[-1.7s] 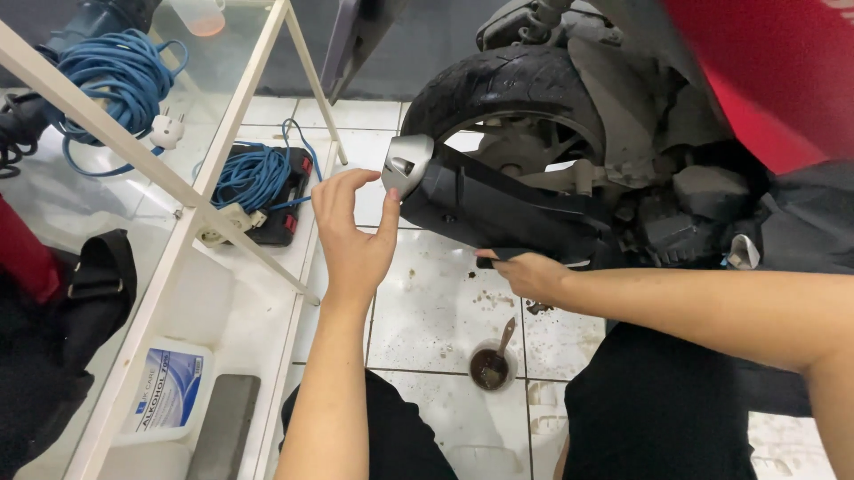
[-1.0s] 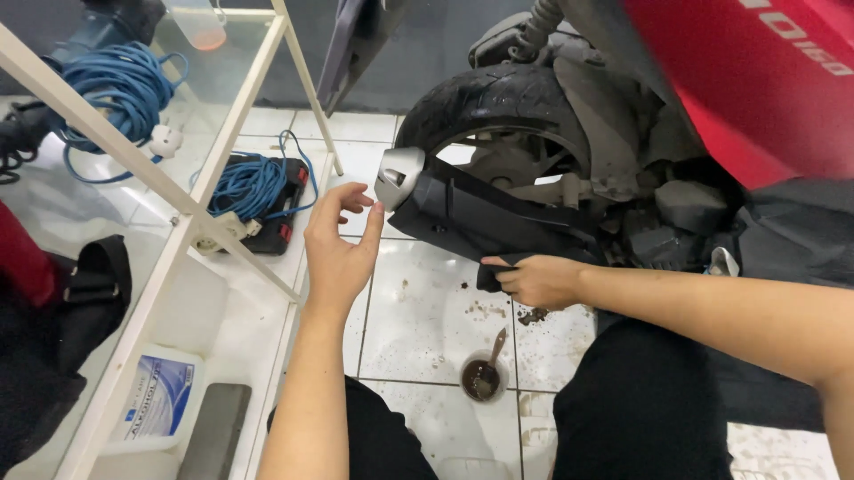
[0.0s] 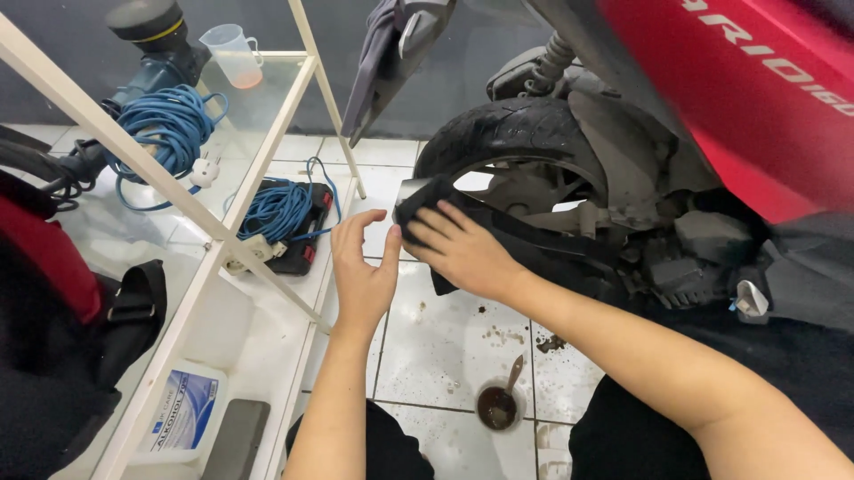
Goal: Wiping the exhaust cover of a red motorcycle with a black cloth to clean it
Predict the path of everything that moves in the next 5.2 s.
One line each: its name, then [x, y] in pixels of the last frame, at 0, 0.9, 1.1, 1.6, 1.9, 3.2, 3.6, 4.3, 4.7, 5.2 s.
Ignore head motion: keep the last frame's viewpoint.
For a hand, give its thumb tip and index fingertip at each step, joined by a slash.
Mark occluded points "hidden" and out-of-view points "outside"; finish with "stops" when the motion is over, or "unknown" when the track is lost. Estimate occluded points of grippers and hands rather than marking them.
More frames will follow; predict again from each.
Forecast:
black cloth: [427, 220] [480, 245] [480, 240] [487, 241] [473, 241] [452, 230] [463, 233] [459, 243] stops
left hand: [395, 227]/[386, 212] [421, 236]/[393, 205] [407, 219]/[391, 200] [411, 218]/[401, 189] [423, 230]/[403, 192] [406, 234]/[401, 236] [435, 247]/[425, 219] [416, 251]/[414, 241] [403, 239]/[402, 250] [397, 252]/[399, 234]
right hand: [420, 258]/[406, 247] [489, 199]/[478, 189] [481, 214]/[470, 200] [476, 190]/[479, 198] [457, 198]/[457, 188] [469, 185]/[447, 188] [456, 239]/[452, 227] [436, 223]/[440, 217] [443, 207]/[446, 203] [442, 210]/[443, 205]

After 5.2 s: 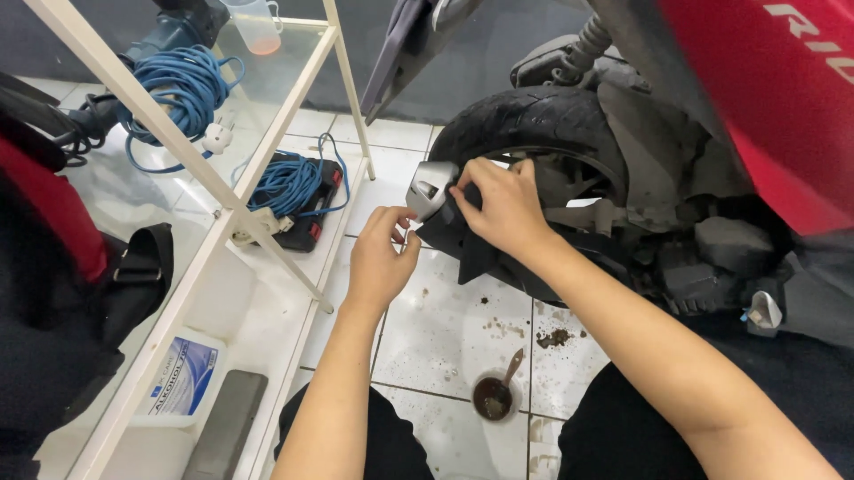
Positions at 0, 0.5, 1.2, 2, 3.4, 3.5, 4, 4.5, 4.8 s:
black cloth: [471, 237] [459, 225] [449, 258] [465, 221] [445, 246] [448, 230] [469, 233] [499, 224] [500, 224]
left hand: [411, 237]/[414, 218] [414, 219]/[407, 211] [414, 218]/[404, 212] [464, 248]/[404, 162] [392, 205]/[382, 196] [391, 205]/[381, 196] [441, 224]/[400, 185] [459, 245]/[404, 175] [457, 230]/[403, 173]
right hand: [460, 197]/[462, 192] [450, 241]/[439, 236] [435, 274]/[432, 278] [471, 234]/[464, 188] [443, 270]/[444, 275] [449, 256]/[453, 259] [456, 268]/[450, 261] [482, 238]/[485, 224] [503, 216]/[496, 196]

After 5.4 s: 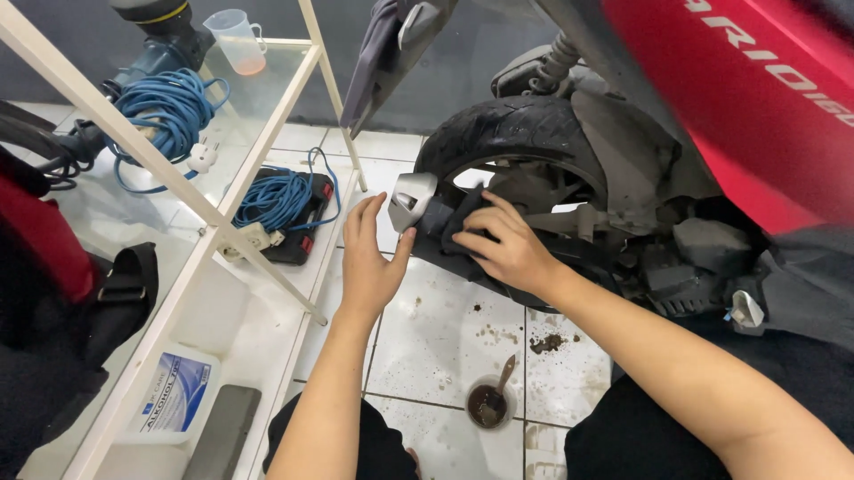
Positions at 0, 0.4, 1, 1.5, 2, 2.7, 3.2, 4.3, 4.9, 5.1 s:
black cloth: [466, 229] [447, 231] [440, 219] [448, 217] [444, 223] [450, 231] [453, 230] [450, 233] stops
left hand: [413, 231]/[385, 195] [416, 235]/[395, 201] [414, 234]/[392, 203] [414, 234]/[398, 210] [424, 237]/[416, 224] stops
right hand: [465, 243]/[455, 235] [445, 234]/[434, 217] [439, 233]/[427, 217] [451, 221]/[444, 201] [453, 213]/[447, 206] [445, 236]/[446, 233] [449, 235]/[454, 234] [447, 231]/[448, 228] [443, 214]/[441, 210] [436, 212]/[432, 206]

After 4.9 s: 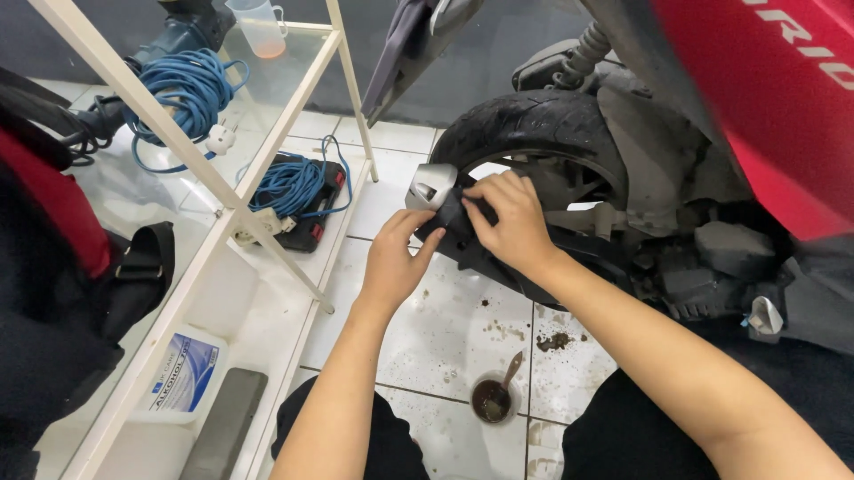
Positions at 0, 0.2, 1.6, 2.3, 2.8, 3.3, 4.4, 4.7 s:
black cloth: [464, 223] [465, 224] [505, 243] [504, 241] [514, 244] [523, 249] [534, 270] [533, 276]
right hand: [464, 207]/[462, 203] [456, 204]/[453, 198] [503, 223]/[503, 221] [489, 226]/[488, 223] [493, 218]/[490, 214] [503, 226]/[503, 220] [500, 245]/[504, 248] [499, 258]/[503, 261]

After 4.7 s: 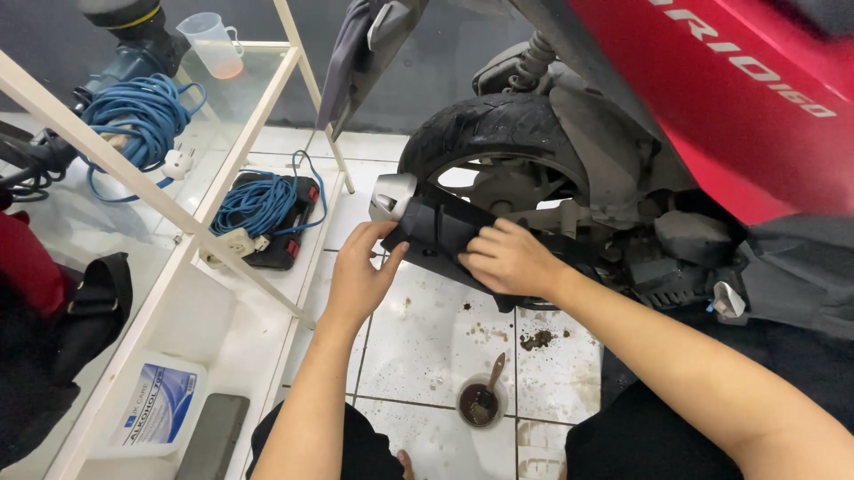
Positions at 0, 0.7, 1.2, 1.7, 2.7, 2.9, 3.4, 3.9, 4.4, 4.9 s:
black cloth: [499, 277] [494, 270] [445, 228] [476, 243] [404, 254] [393, 237] [463, 278] [470, 270] [481, 262] [481, 255]
left hand: [408, 246]/[398, 227] [407, 245]/[397, 225] [408, 244]/[399, 224] [408, 239]/[392, 227] [395, 310]/[389, 303] [392, 313]/[387, 303] [388, 311]/[384, 298] [398, 312]/[392, 296] [410, 308]/[403, 294] [417, 315]/[410, 299]
right hand: [464, 262]/[469, 264] [465, 245]/[461, 243] [433, 201]/[424, 195] [462, 196]/[456, 185] [401, 281]/[394, 284] [384, 260]/[377, 258] [465, 297]/[470, 303] [472, 294]/[472, 297] [473, 286]/[463, 280] [495, 253]/[466, 245]

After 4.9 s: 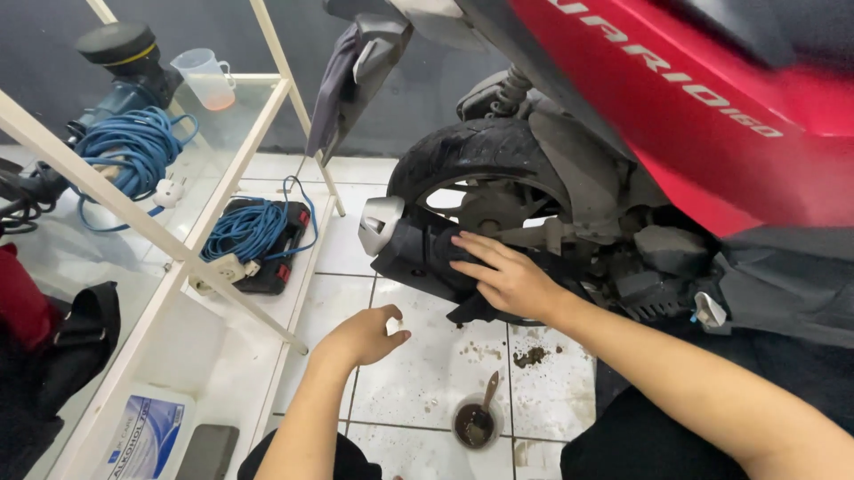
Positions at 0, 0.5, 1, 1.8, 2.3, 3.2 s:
black cloth: [464, 273] [443, 261] [506, 298] [531, 311] [495, 294] [526, 294]
left hand: [403, 335]/[397, 320] [398, 329]/[391, 313] [412, 325]/[399, 313] [417, 339]/[405, 328] [451, 348]/[437, 334] [446, 347]/[430, 331]
right hand: [478, 271]/[449, 264] [460, 257]/[424, 248] [511, 320]/[482, 308] [539, 325]/[512, 314] [501, 320]/[471, 309] [538, 292]/[510, 267]

